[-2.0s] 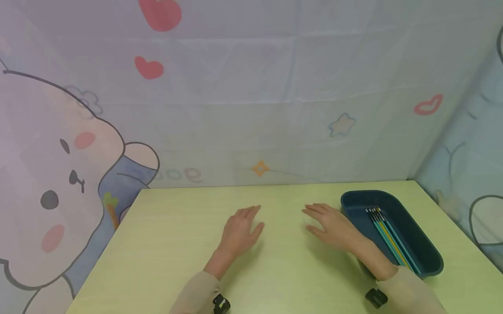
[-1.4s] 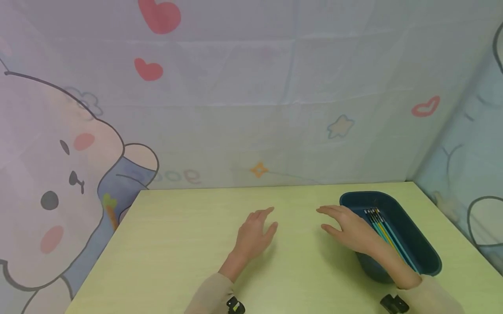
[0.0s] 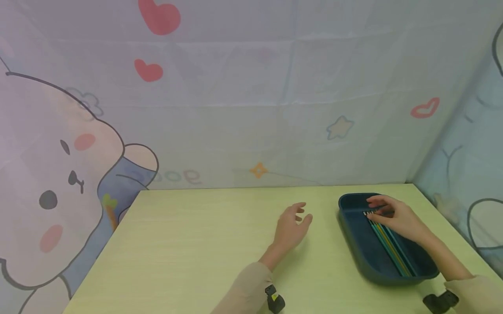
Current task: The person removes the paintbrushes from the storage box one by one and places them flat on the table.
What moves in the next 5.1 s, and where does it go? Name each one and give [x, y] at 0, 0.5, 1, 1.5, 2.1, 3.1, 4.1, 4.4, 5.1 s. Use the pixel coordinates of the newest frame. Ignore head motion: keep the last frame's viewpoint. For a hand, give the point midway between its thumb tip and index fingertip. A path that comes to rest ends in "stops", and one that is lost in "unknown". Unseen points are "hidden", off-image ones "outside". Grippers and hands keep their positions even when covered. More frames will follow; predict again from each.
dark blue storage box: [387, 237] [387, 237] [387, 237] [387, 237] [387, 237] [387, 238] [382, 239] [378, 239] [365, 235]
left hand: [304, 205] [314, 204] [324, 204] [331, 208] [330, 206] [336, 207] [333, 207] [330, 207] [320, 204]
right hand: [359, 204] [371, 203] [381, 203] [389, 207] [390, 206] [389, 205] [386, 207] [382, 207] [371, 204]

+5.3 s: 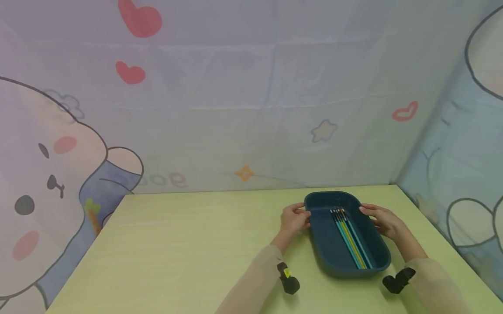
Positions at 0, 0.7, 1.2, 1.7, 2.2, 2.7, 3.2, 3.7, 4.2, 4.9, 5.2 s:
dark blue storage box: [347, 234] [334, 231] [326, 230] stops
left hand: [303, 204] [292, 203] [285, 203] [283, 203] [282, 203] [282, 203] [280, 201] [283, 196] [291, 195] [302, 196] [304, 197]
right hand: [353, 203] [340, 201] [333, 200] stops

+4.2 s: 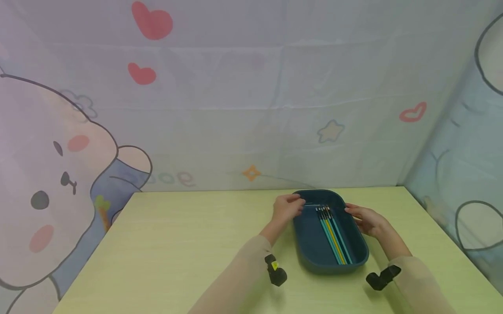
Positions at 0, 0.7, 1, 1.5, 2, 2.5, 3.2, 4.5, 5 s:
left hand: [297, 195] [307, 196] [310, 197] [314, 201] [316, 205] [315, 211] [313, 213] [314, 218] [316, 219]

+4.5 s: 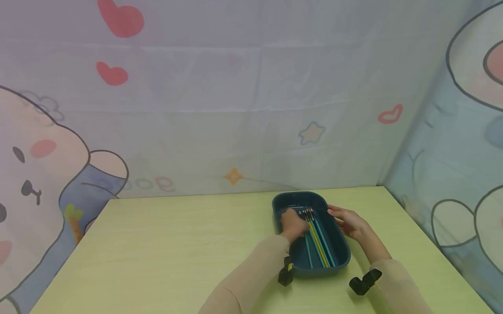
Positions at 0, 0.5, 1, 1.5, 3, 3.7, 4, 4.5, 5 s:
teal paintbrush: [307, 241] [307, 241] [308, 239] [312, 237] [298, 228] [290, 228] [288, 229] [284, 231] [279, 231]
left hand: [298, 220] [299, 221] [299, 219] [302, 211] [290, 202] [282, 203] [280, 204] [276, 206] [272, 206]

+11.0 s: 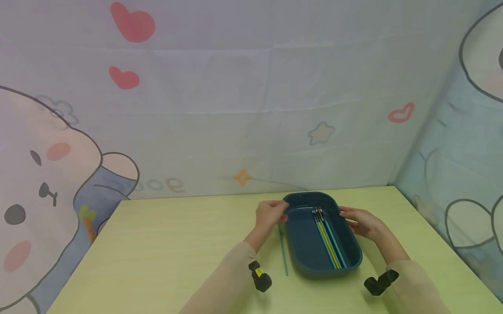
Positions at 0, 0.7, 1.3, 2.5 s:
left hand: [283, 200] [296, 200] [301, 201] [311, 206]

